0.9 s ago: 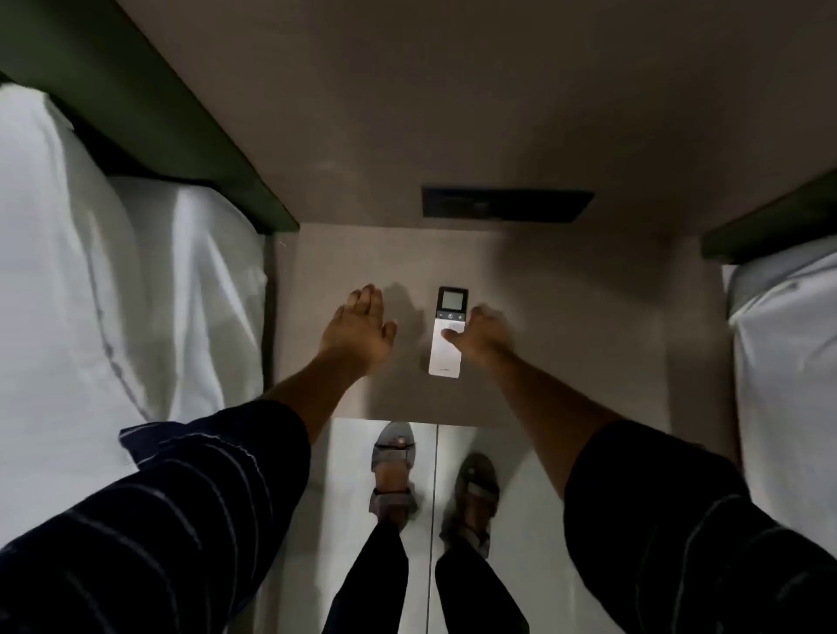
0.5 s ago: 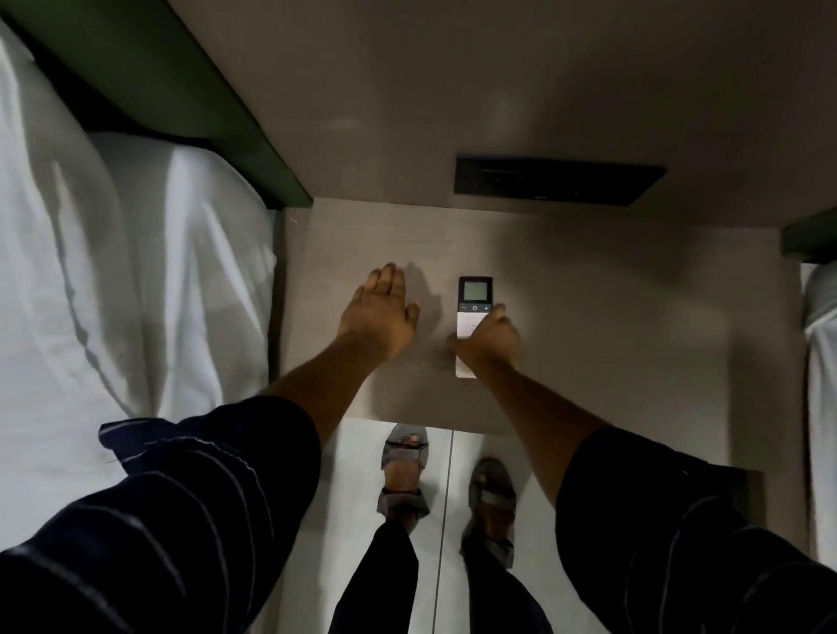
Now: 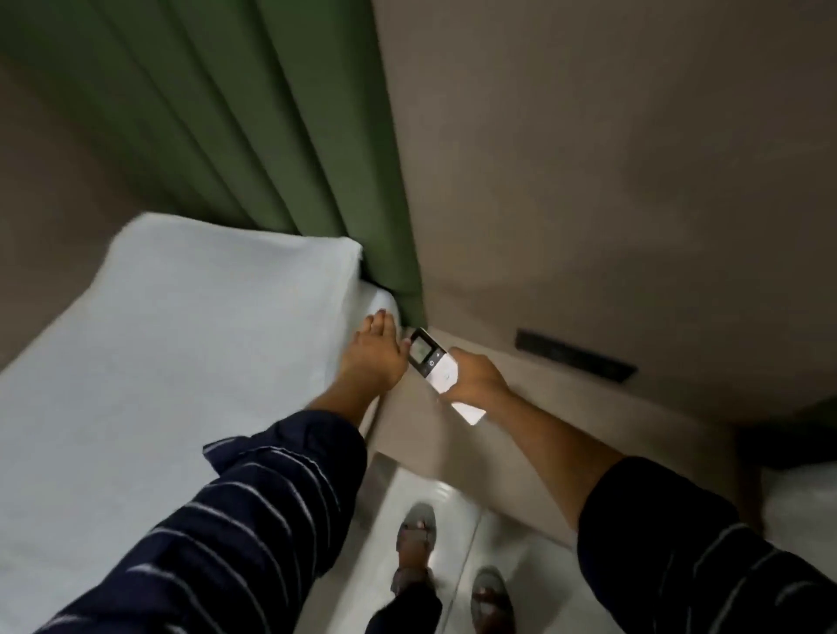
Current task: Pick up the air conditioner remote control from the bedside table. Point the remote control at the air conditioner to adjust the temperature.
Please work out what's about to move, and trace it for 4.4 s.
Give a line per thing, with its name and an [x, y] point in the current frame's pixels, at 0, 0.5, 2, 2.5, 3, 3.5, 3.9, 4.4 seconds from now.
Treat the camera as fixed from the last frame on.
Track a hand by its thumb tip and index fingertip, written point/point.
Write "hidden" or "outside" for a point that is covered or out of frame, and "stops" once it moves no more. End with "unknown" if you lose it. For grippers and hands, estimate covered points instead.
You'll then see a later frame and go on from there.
white air conditioner remote control: [445, 375] outside hidden hidden hidden hidden hidden hidden
right hand: [428, 400]/[436, 366] outside unknown

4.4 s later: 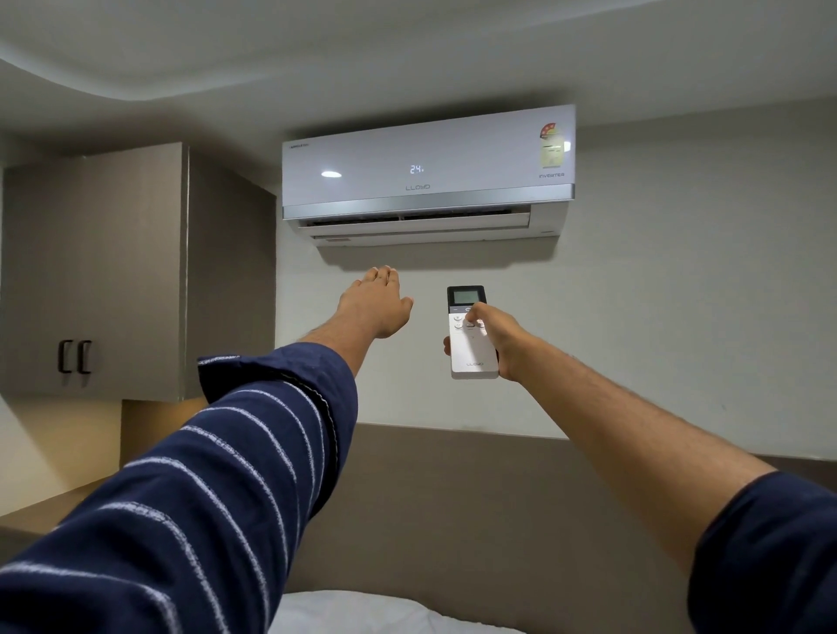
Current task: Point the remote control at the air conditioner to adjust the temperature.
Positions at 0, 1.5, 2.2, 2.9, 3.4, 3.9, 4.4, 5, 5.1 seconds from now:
white air conditioner remote control: [471, 332] [494, 333] [498, 329] [503, 326] [501, 324] [505, 330] [502, 335] [681, 458] [781, 521]
left hand: [405, 297]/[389, 269] [422, 295]/[403, 267] [428, 294]/[410, 264] [433, 292]/[416, 260] [436, 294]/[418, 262] [437, 297]/[419, 265] [438, 307]/[419, 276] [602, 415]/[581, 378] [668, 453]/[645, 411]
right hand: [469, 328]/[461, 328] [492, 329]/[483, 329] [496, 323]/[486, 325] [500, 319]/[490, 322] [498, 320]/[489, 321] [502, 327]/[493, 327] [500, 330]/[489, 331] [691, 458]/[676, 457] [777, 512]/[755, 507]

